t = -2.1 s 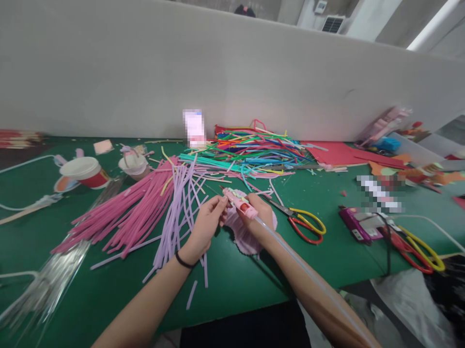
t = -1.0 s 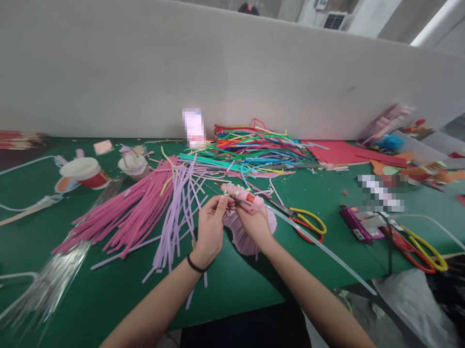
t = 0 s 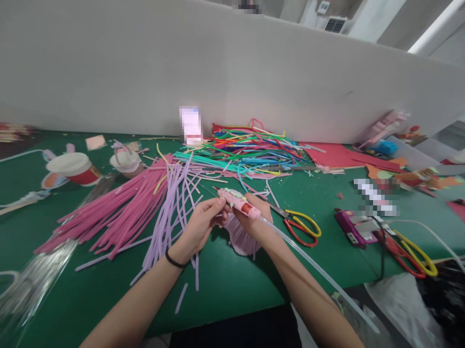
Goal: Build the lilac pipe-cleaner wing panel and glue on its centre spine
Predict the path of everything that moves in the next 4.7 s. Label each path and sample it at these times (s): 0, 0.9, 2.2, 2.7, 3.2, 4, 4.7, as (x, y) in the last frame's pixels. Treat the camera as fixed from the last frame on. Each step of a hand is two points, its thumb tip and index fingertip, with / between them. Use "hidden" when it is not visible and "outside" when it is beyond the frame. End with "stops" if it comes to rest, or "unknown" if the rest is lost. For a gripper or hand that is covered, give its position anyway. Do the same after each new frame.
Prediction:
pink hot glue gun: (240, 204) (242, 197) (270, 182) (247, 201) (245, 203) (244, 201) (243, 200)
long translucent glue stick: (320, 271) (315, 234) (347, 223) (333, 235) (329, 245) (313, 233) (299, 223)
left hand: (226, 200)/(229, 212) (227, 200)/(234, 208) (237, 208)/(248, 215) (233, 201)/(233, 209) (234, 203)/(235, 215) stops
right hand: (233, 206)/(243, 213) (234, 208)/(236, 217) (252, 185)/(257, 193) (237, 207)/(241, 207) (238, 205)/(247, 210) unknown

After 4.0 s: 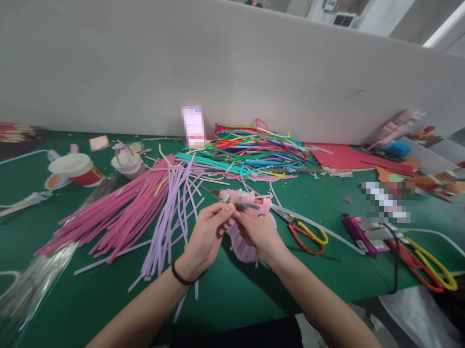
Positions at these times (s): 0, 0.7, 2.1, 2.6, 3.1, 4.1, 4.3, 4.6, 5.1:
pink hot glue gun: (247, 207) (246, 205) (269, 184) (266, 188) (261, 191) (255, 196) (255, 196) (272, 190) (300, 182)
long translucent glue stick: (321, 243) (306, 232) (326, 219) (351, 240) (328, 232) (315, 222) (323, 231) (338, 243) (360, 237)
left hand: (236, 208)/(237, 216) (235, 208)/(237, 219) (235, 211)/(241, 208) (234, 212)/(242, 209) (239, 211)/(245, 218) (237, 210)/(240, 221) (243, 216)/(241, 227) (238, 213)/(239, 221) (267, 199)/(269, 201)

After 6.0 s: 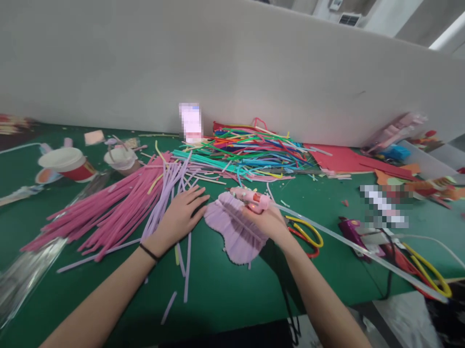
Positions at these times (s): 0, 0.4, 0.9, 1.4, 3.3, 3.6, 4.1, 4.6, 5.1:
pink hot glue gun: (251, 198) (243, 204) (245, 200) (244, 199) (250, 190) (242, 186) (229, 193) stops
long translucent glue stick: (360, 248) (351, 215) (346, 230) (339, 234) (321, 256) (249, 281) (210, 291) (199, 292) (199, 292)
left hand: (206, 210)/(211, 199) (210, 217)/(215, 204) (208, 214)/(211, 199) (208, 214)/(211, 199) (208, 211)/(211, 208) (227, 227)/(233, 223) (226, 229)/(227, 243) stops
right hand: (241, 206)/(234, 194) (236, 214)/(227, 208) (243, 209)/(229, 200) (237, 209)/(230, 201) (243, 196)/(247, 195) (245, 197)/(245, 189) (236, 199)/(234, 196) stops

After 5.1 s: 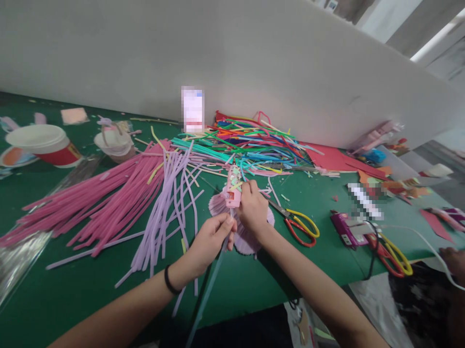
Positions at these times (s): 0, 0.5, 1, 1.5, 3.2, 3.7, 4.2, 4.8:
pink hot glue gun: (234, 187) (233, 188) (232, 189) (232, 189) hidden (265, 191) (262, 190) (279, 185)
long translucent glue stick: (210, 282) (214, 282) (213, 284) (211, 284) hidden (329, 216) (325, 207) (352, 229)
left hand: (236, 217)/(235, 232) (236, 216)/(235, 230) (235, 217)/(234, 230) (235, 217)/(233, 230) (208, 203)/(210, 190) stops

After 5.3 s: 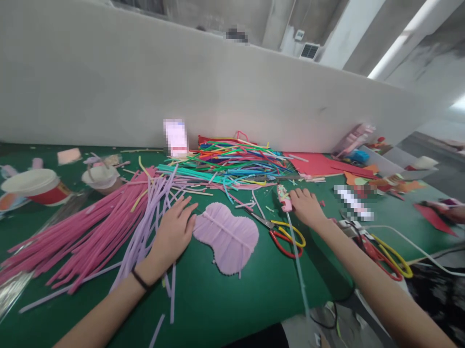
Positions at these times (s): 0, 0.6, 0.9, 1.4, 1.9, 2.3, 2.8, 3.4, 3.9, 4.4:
left hand: (197, 214)/(199, 203) (223, 163)/(224, 164) (218, 161)/(218, 162) (211, 197)/(210, 196) (231, 223)/(230, 223) (220, 218)/(217, 227) (217, 220)/(216, 215) (223, 225)/(221, 232) (228, 230)/(228, 230) (230, 230)/(228, 234)
right hand: (297, 202)/(292, 198) (278, 209)/(274, 200) (266, 202)/(262, 199) (238, 204)/(231, 195) (231, 214)/(230, 212) (234, 212)/(235, 211) (240, 206)/(240, 208) (236, 213)/(241, 211) (234, 212)/(235, 209) (231, 219)/(231, 218)

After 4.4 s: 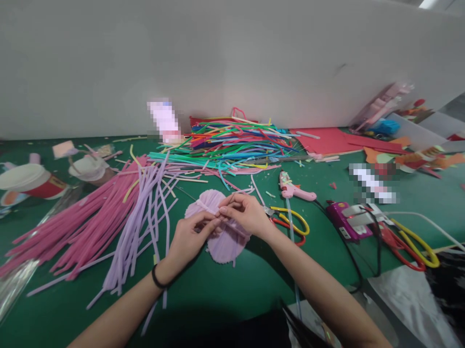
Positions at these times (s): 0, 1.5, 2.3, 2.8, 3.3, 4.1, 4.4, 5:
pink hot glue gun: (289, 189) (289, 189) (289, 189) (289, 189) (289, 187) (283, 179) (281, 175) (223, 198)
long translucent glue stick: (294, 256) (294, 256) (294, 256) (294, 256) (291, 253) (328, 218) (349, 199) (299, 193)
left hand: (220, 221)/(220, 225) (205, 253)/(200, 266) (190, 198)/(187, 202) (222, 160)/(218, 162) (196, 178)/(191, 186) (196, 210)/(201, 200) (187, 207)/(196, 199) (177, 203)/(188, 194)
right hand: (218, 210)/(221, 209) (253, 175)/(253, 179) (299, 156)/(294, 157) (281, 163)/(276, 167) (305, 194)/(302, 182) unknown

